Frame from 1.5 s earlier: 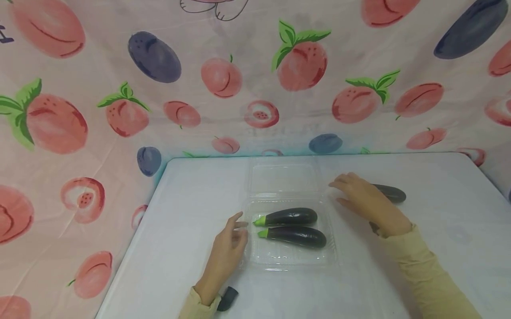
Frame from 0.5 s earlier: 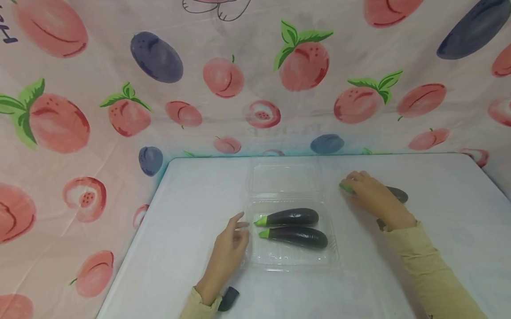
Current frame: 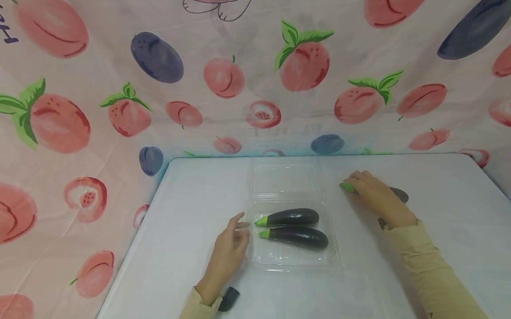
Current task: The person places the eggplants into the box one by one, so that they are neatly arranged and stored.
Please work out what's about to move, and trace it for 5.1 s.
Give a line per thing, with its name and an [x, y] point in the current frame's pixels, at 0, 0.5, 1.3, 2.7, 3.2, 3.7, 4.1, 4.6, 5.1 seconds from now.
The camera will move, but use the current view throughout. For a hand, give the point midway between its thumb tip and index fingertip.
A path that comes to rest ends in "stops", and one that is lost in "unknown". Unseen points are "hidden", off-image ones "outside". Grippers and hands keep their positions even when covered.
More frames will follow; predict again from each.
dark purple eggplant with green stem: [378, 192] [378, 192] [377, 192] [373, 188] [368, 187] [363, 187] [358, 192] [352, 195] [345, 201]
right hand: [349, 186] [350, 187] [356, 187] [361, 185] [355, 183] [349, 185] [343, 189] [338, 193] [330, 198]

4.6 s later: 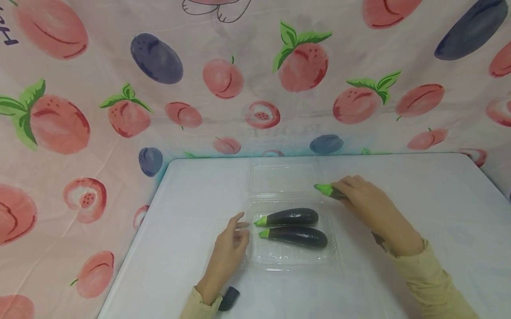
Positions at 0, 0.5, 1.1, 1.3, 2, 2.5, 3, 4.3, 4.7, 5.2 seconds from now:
dark purple eggplant with green stem: [351, 195] [343, 200] [331, 210] [326, 212] [314, 224] [305, 230] [300, 238] [295, 255] stops
right hand: [338, 192] [329, 198] [317, 207] [314, 209] [301, 222] [291, 228] [283, 238] [282, 254] [283, 252] [280, 249]

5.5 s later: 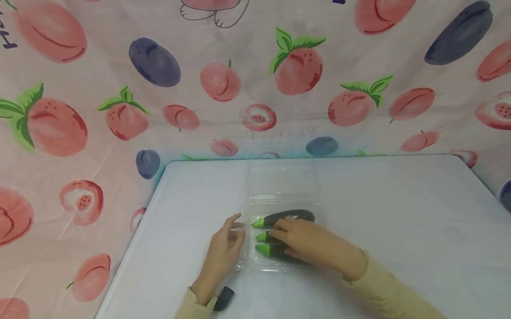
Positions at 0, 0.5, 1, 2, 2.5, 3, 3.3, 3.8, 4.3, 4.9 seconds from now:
left hand: [244, 221] [242, 214] [241, 205] [240, 195] [243, 195] stops
right hand: [279, 244] [287, 229] [299, 208] [315, 188] [318, 189] [318, 191] [318, 191] [318, 189] [319, 186] [321, 182]

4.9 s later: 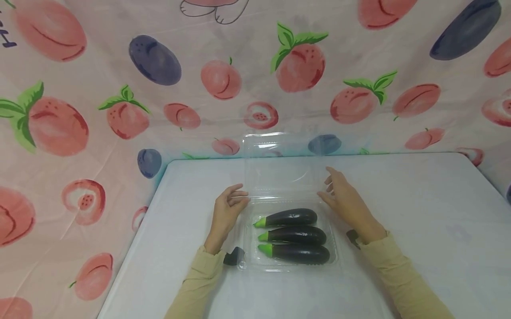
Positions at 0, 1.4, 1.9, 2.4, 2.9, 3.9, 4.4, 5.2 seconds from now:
clear plastic clamshell box: [287, 212] [287, 212] [288, 215] [288, 220] [286, 225] [288, 231] stops
left hand: [247, 192] [248, 193] [248, 196] [249, 197] [241, 195] [243, 203] stops
right hand: [324, 180] [328, 185] [328, 190] [328, 194] [327, 197] [330, 201] [330, 205] [331, 210]

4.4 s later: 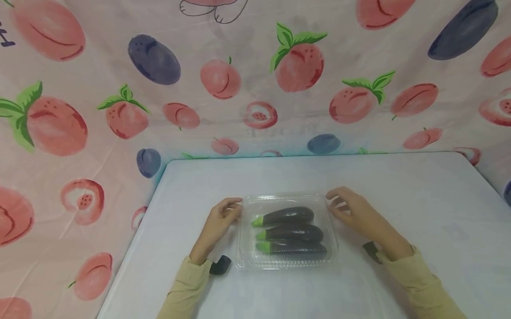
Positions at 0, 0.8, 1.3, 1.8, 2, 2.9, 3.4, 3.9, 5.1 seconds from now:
left hand: [244, 204] [245, 204] [245, 204] [242, 214] [242, 218] [242, 229] [243, 237] [244, 239] [245, 241]
right hand: [329, 204] [330, 209] [331, 209] [331, 208] [331, 208] [331, 205] [331, 203] [333, 203] [337, 229]

